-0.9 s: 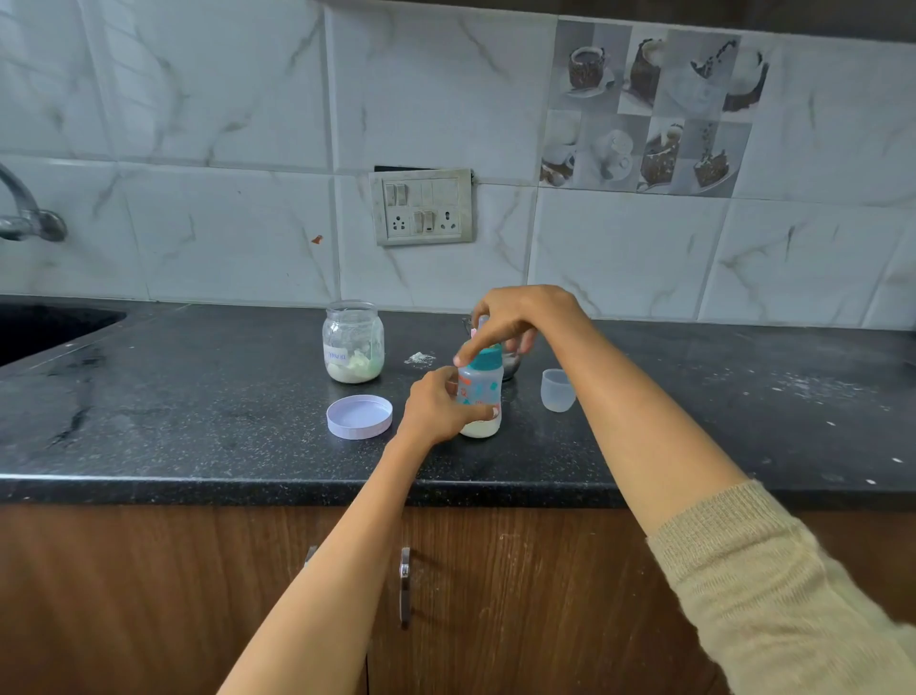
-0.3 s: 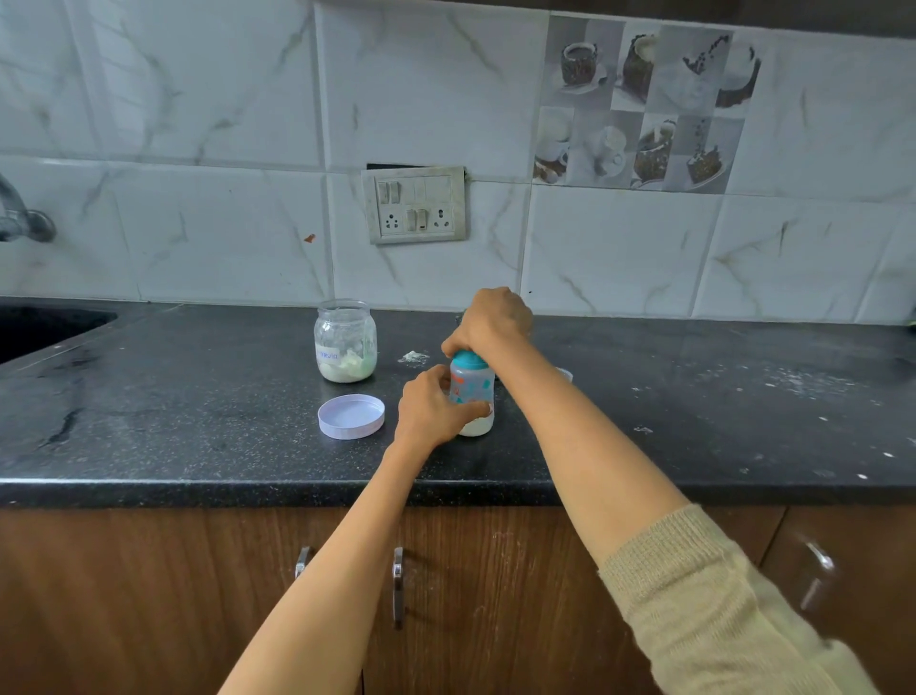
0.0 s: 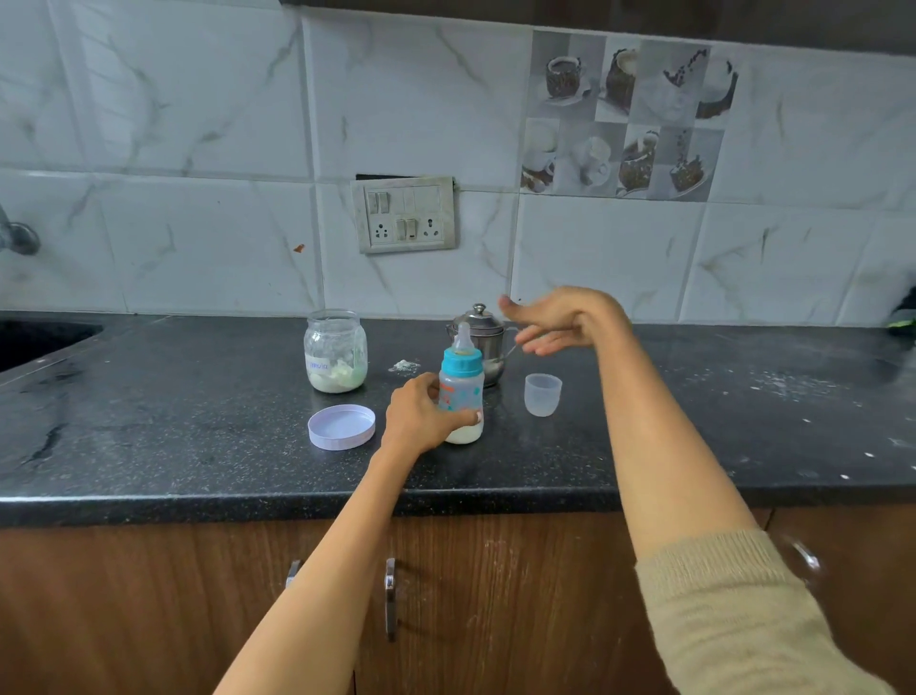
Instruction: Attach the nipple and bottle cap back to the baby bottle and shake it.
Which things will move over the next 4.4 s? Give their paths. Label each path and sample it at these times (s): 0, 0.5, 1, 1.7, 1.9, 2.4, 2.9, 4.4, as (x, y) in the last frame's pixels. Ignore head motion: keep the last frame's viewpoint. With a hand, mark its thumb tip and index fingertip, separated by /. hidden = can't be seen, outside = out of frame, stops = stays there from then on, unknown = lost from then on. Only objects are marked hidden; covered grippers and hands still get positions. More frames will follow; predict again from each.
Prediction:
clear plastic bottle cap: (542, 394) (545, 390) (487, 331) (457, 337) (457, 337) (456, 347) (459, 344) (457, 336)
right hand: (489, 301)/(519, 337) (519, 412)/(548, 390) (508, 352)/(475, 302) (491, 350)/(440, 339) (486, 353)/(441, 341) (424, 347)/(480, 332) (435, 354)/(468, 335) (423, 348)/(460, 331)

